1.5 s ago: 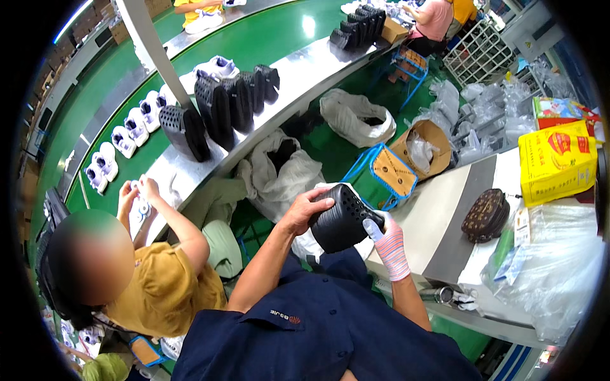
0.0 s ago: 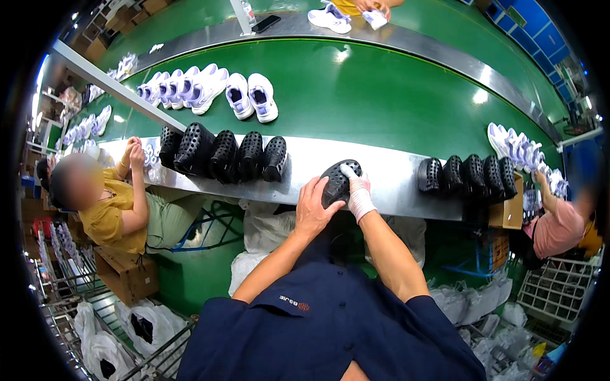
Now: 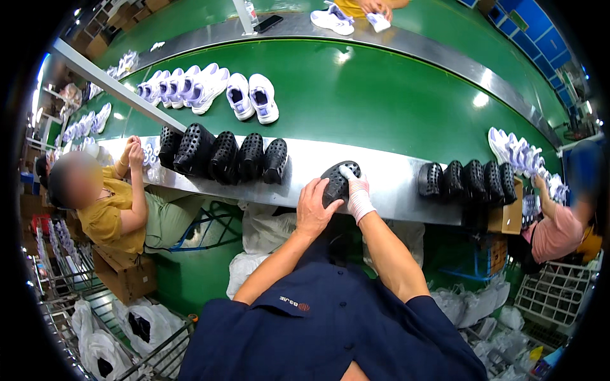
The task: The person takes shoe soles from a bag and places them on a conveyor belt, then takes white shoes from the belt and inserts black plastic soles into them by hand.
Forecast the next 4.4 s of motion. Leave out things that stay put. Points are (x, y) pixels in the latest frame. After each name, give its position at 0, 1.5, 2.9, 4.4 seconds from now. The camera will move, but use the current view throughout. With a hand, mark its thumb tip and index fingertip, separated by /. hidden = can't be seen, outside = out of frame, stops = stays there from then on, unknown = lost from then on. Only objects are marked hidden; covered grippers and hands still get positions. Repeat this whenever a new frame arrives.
stack of black perforated shoe inserts: (340, 183) (349, 111) (338, 131) (214, 151)
left hand: (341, 203)/(326, 179) (303, 195)/(321, 196) (339, 189)/(333, 169) (242, 179)/(210, 177)
right hand: (343, 165)/(350, 168) (350, 165)/(343, 171) (363, 155)/(365, 150) (228, 116)/(229, 119)

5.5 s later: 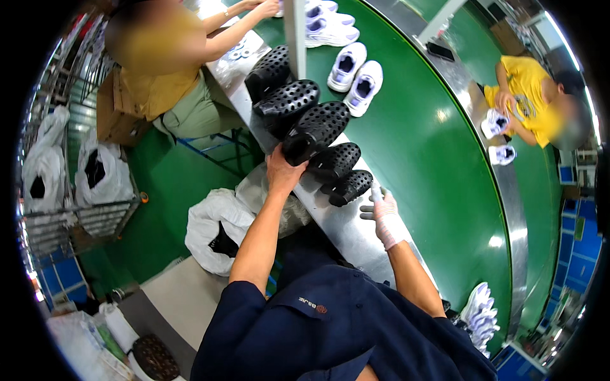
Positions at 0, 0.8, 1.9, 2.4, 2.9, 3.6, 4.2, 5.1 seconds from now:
left hand: (306, 164)/(286, 143) (298, 164)/(282, 143) (285, 177)/(273, 161) (354, 240)/(353, 237) (357, 285)/(367, 280) (349, 296)/(362, 299) (337, 221)/(329, 214) (352, 225)/(344, 222)
right hand: (372, 181)/(380, 182) (336, 162)/(348, 147) (384, 142)/(396, 126) (378, 255)/(379, 252) (340, 313)/(339, 311) (324, 306)/(322, 305) (327, 275)/(325, 273) (327, 291)/(331, 287)

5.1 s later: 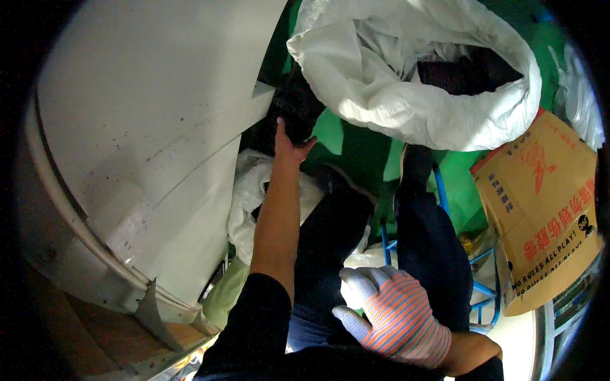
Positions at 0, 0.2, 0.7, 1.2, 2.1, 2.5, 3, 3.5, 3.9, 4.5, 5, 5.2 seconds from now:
stack of black perforated shoe inserts: (294, 116) (297, 116) (293, 126) (310, 235) outside (151, 353) (158, 339) stops
left hand: (281, 118)/(295, 121) (285, 117)/(295, 118) (280, 134)/(290, 133) (306, 245)/(302, 223) (192, 351)/(191, 349) (184, 331)/(189, 335) (187, 326)/(190, 330) (187, 327)/(192, 331) (189, 328)/(192, 332) (194, 327)/(196, 331) (187, 361)/(175, 353) (158, 333)/(133, 318)
right hand: (338, 314)/(348, 276) (336, 314)/(345, 275) (336, 308)/(347, 272) (330, 256)/(361, 196) (110, 370)/(107, 350) (131, 343)/(136, 333) (141, 342)/(130, 327) (143, 347)/(132, 336) (138, 331)/(128, 314) (149, 319)/(141, 297) (140, 294)/(94, 258) (142, 298)/(97, 261)

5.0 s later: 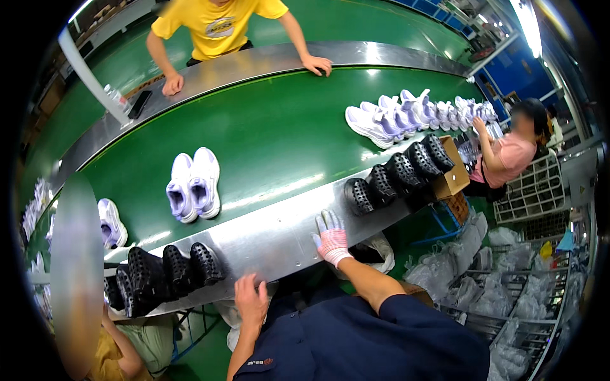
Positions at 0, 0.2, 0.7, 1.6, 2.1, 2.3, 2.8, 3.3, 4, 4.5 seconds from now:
white and lavender sneaker: (367, 129) (367, 129) (367, 129) (367, 129) (367, 129) (367, 129) (367, 129) (367, 129) (358, 126) (342, 128)
white and lavender sneaker: (383, 120) (383, 120) (383, 120) (383, 120) (383, 120) (383, 120) (383, 120) (383, 120) (382, 121) (371, 125)
left hand: (261, 285)/(253, 276) (272, 256)/(260, 237) stops

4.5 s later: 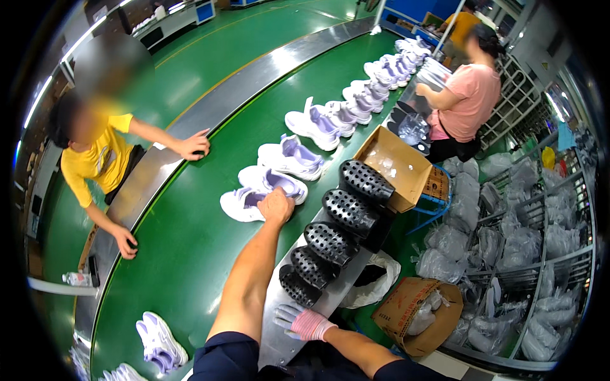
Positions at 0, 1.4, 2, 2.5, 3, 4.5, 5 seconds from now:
white and lavender sneaker: (247, 205) (226, 361) (228, 367) stops
white and lavender sneaker: (274, 183) (261, 352) (240, 353) (249, 326) (250, 321) (261, 306) (261, 306)
black perforated shoe insert: (330, 241) (329, 240) (293, 369) (265, 333) (266, 320) hidden hidden
left hand: (285, 199)/(281, 194) (260, 359)/(249, 353) (292, 375)/(275, 353) (253, 328)/(253, 325) (258, 324)/(244, 310) outside outside
right hand: (288, 332)/(277, 319) (341, 256)/(350, 235) (309, 375)/(318, 360) (283, 344)/(285, 338) (276, 329)/(275, 316) (273, 334)/(275, 321) (255, 364)/(253, 353)

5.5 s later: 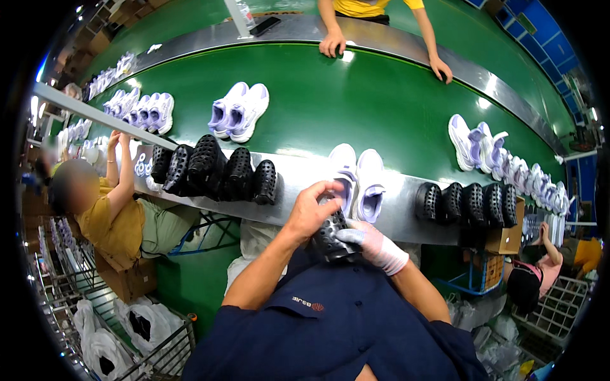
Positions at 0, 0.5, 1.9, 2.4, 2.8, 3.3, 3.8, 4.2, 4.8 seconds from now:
white and lavender sneaker: (341, 174) (341, 175) (329, 175) (339, 176) (329, 145) (320, 114) stops
white and lavender sneaker: (369, 185) (369, 185) (369, 185) (369, 185) (350, 160) (343, 111) stops
black perforated shoe insert: (333, 231) (347, 219) (336, 187) (335, 193) (325, 152) hidden hidden hidden hidden
pair of white and lavender sneakers: (475, 144) (475, 144) (475, 144) (475, 144) (475, 144) (475, 144) (466, 142) (455, 138) (381, 153)
left hand: (338, 198)/(336, 189) (334, 189)/(326, 178) (330, 198)/(319, 172) (347, 229)/(355, 209) (343, 188)/(336, 177) (362, 195)/(367, 178) (367, 208)/(369, 189) (367, 209)/(370, 191) (333, 218)/(337, 206)
right hand: (341, 228)/(332, 223) (350, 228)/(368, 230) (341, 187)/(347, 185) (375, 204)/(383, 201) (368, 224)/(369, 220) (407, 193)/(412, 190) (467, 155)/(477, 157) (456, 148)/(461, 146) (373, 172)/(375, 168)

